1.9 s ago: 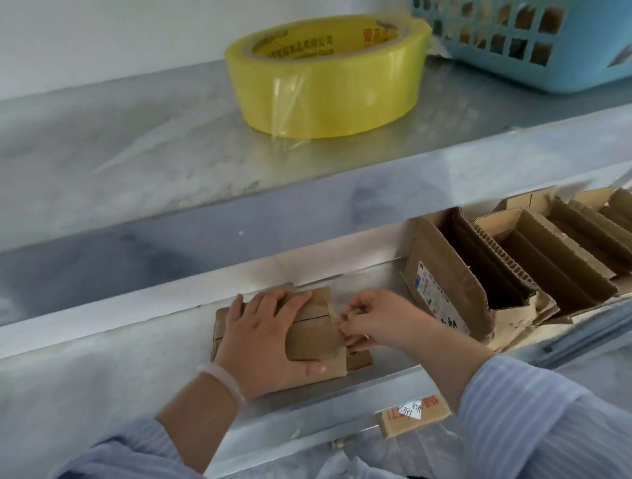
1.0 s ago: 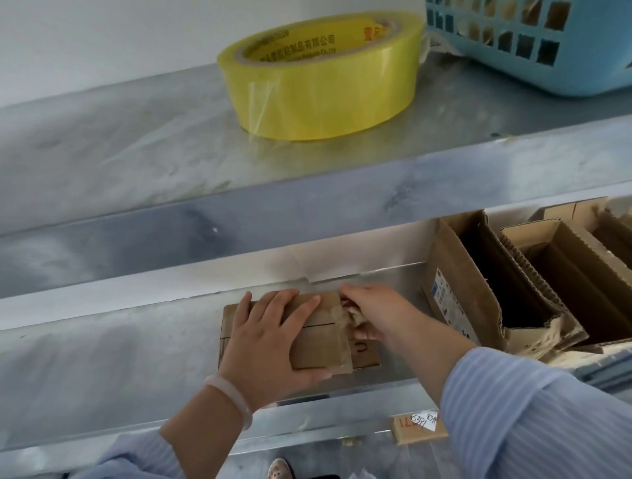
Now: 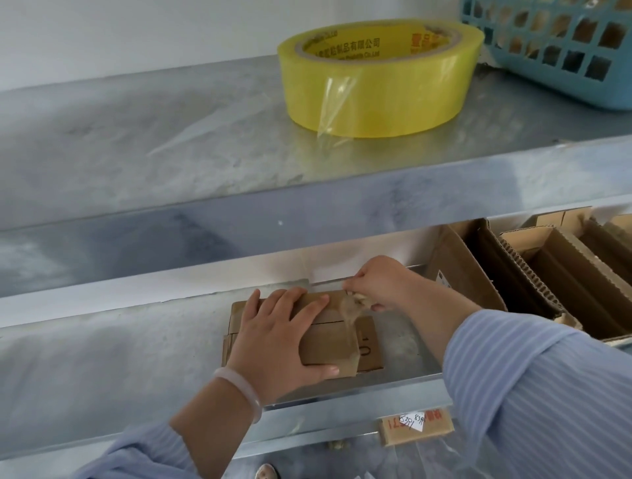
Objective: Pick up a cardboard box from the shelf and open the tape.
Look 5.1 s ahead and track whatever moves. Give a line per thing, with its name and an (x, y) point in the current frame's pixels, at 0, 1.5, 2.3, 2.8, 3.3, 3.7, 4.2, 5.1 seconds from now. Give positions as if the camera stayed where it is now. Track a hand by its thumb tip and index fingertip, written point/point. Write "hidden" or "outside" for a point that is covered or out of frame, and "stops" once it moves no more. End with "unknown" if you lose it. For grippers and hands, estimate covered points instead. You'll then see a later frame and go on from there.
crumpled strip of packing tape: (352, 306) (357, 314) (363, 322) (357, 310) (349, 302) (349, 309) (354, 316) (357, 320)
left hand: (339, 369)/(324, 301) (339, 338)/(321, 287) (327, 317)/(321, 281) (329, 318)/(320, 282) (329, 318)/(320, 283) (328, 317)/(320, 283) (320, 312)/(319, 285) (320, 309)/(319, 283)
right hand: (343, 282)/(355, 296) (353, 295)/(352, 296) (369, 311)/(367, 319) (360, 287)/(351, 290) (339, 303)/(345, 296) (349, 304)/(328, 296) (346, 326)/(347, 318) (353, 336)/(353, 313)

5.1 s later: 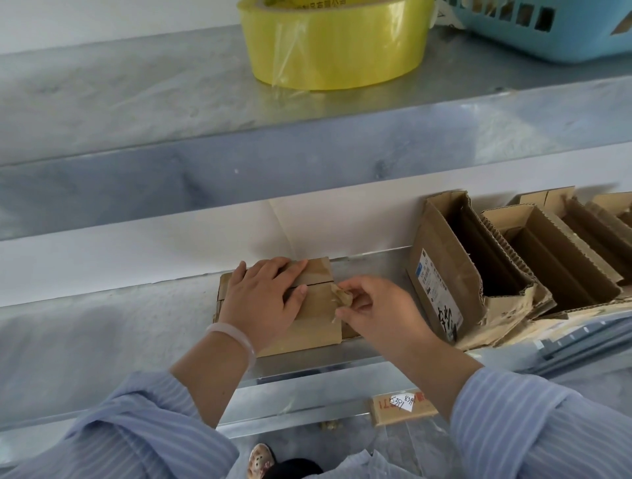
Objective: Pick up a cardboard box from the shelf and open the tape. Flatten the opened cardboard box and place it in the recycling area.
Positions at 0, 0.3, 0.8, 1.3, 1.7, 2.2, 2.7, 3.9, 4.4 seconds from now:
cardboard box with pink tape: (285, 307) (286, 308) (284, 306) (285, 306) (266, 307) (246, 321) (232, 336) (200, 356) (192, 337)
crumpled strip of packing tape: (342, 296) (342, 302) (348, 319) (366, 284) (367, 281) stops
left hand: (303, 284)/(304, 260) (303, 284)/(304, 259) (302, 283)/(303, 259) (300, 286)/(295, 253) (209, 291)/(198, 286) (172, 329)/(182, 298) (208, 321)/(188, 290) (125, 426)/(157, 378) (164, 356)/(141, 298)
right hand: (334, 309)/(336, 288) (347, 302)/(345, 298) (358, 320)/(350, 326) (372, 272)/(366, 265) (327, 287)/(320, 290) (302, 330)/(280, 288) (288, 345)/(276, 293) (282, 395)/(256, 345) (242, 337)/(252, 299)

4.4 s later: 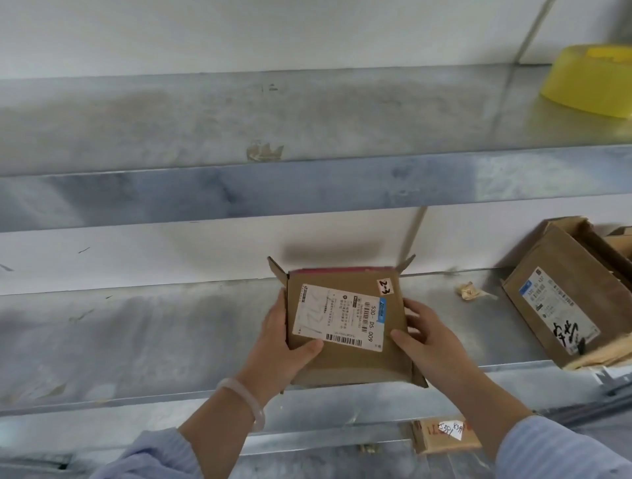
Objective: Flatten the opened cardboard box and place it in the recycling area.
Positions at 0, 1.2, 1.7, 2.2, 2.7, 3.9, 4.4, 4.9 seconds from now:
cardboard box with pink tape: (346, 325) (340, 306) (347, 304) (347, 342) (337, 352) (335, 352) (337, 335) (337, 332)
left hand: (324, 339)/(303, 285) (290, 286)/(300, 272) (302, 321)/(313, 281) (306, 316)/(261, 255) (307, 319)/(302, 297) (319, 362)/(304, 313) (328, 348)/(314, 311) (337, 356)/(322, 298)
right hand: (391, 329)/(395, 296) (405, 295)/(392, 282) (389, 320)/(394, 314) (414, 292)/(414, 279) (364, 331)/(373, 301) (359, 348)/(375, 304) (350, 350)/(355, 305) (346, 333)/(359, 289)

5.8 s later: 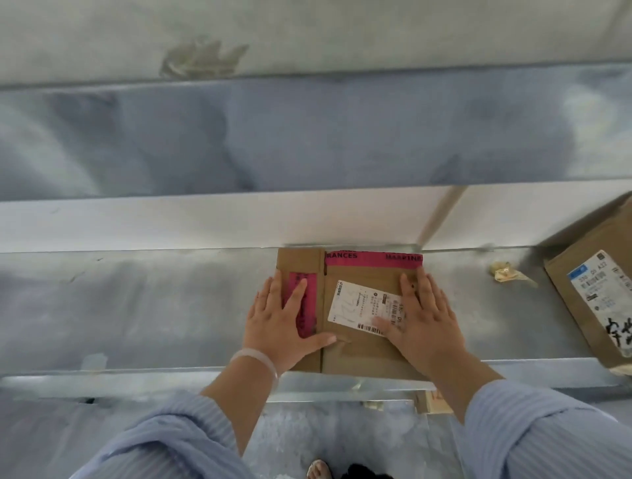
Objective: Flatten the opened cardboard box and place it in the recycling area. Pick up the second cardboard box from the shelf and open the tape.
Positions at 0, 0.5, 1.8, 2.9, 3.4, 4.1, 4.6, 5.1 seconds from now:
cardboard box with pink tape: (350, 312) (365, 344) outside outside outside outside hidden hidden
left hand: (335, 333)/(301, 273) (327, 353)/(302, 305) outside outside outside outside/(2, 464) outside outside
right hand: (376, 316)/(407, 270) (389, 331)/(406, 285) outside outside outside outside unknown

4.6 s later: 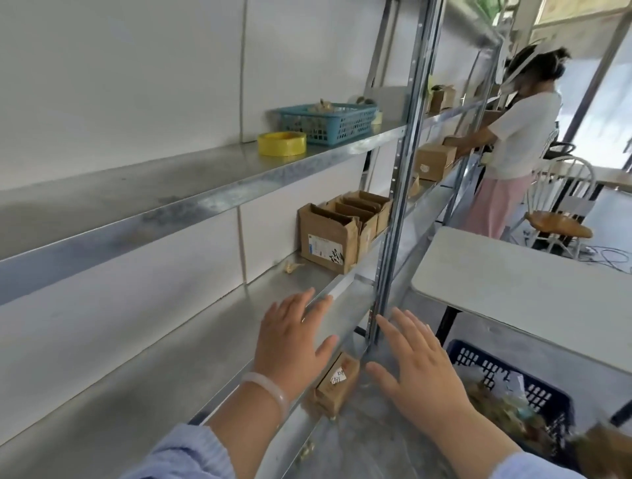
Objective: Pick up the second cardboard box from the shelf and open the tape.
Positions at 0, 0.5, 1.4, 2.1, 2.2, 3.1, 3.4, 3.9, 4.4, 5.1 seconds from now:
cardboard box with black-marked label: (328, 238) (328, 238) (327, 235) (315, 238) (309, 242) (279, 281) (272, 284) (274, 284) (275, 278) (278, 279)
left hand: (332, 337)/(327, 300) (342, 256)/(335, 235) (337, 216)/(323, 220) (311, 236)/(311, 228) (306, 242)/(305, 234) (265, 248)/(260, 248) (253, 260)/(239, 256) (254, 260)/(247, 250) (301, 237)/(280, 240) (302, 236)/(281, 239)
right hand: (369, 354)/(381, 305) (358, 269)/(368, 241) (350, 227)/(345, 209) (345, 216)/(335, 208) (338, 223)/(331, 209) (304, 262)/(284, 245) (292, 244)/(280, 231) (299, 238)/(295, 243) (304, 240)/(306, 241) (303, 230)/(300, 229)

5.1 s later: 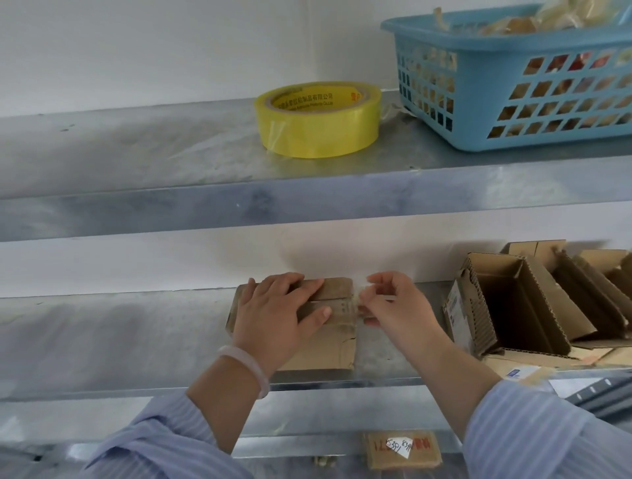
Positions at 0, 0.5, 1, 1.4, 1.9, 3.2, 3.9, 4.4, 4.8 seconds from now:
cardboard box with black-marked label: (296, 324) (294, 319) (283, 312) (285, 307) (284, 306) (280, 304) (278, 307) (271, 317) (259, 326)
left hand: (327, 305)/(320, 279) (247, 296)/(254, 290) (234, 291)/(241, 283) (247, 310)/(236, 307) (233, 303)/(235, 300) (223, 291)/(216, 294) (232, 282)/(236, 271) (225, 302)/(220, 295) (236, 299)/(241, 293)
right hand: (361, 288)/(368, 278) (334, 292)/(334, 250) (280, 313)/(285, 284) (278, 304)/(288, 277) (280, 300)/(290, 271) (277, 303)/(284, 273) (276, 308)/(281, 276) (271, 326)/(273, 286) (252, 333)/(261, 299)

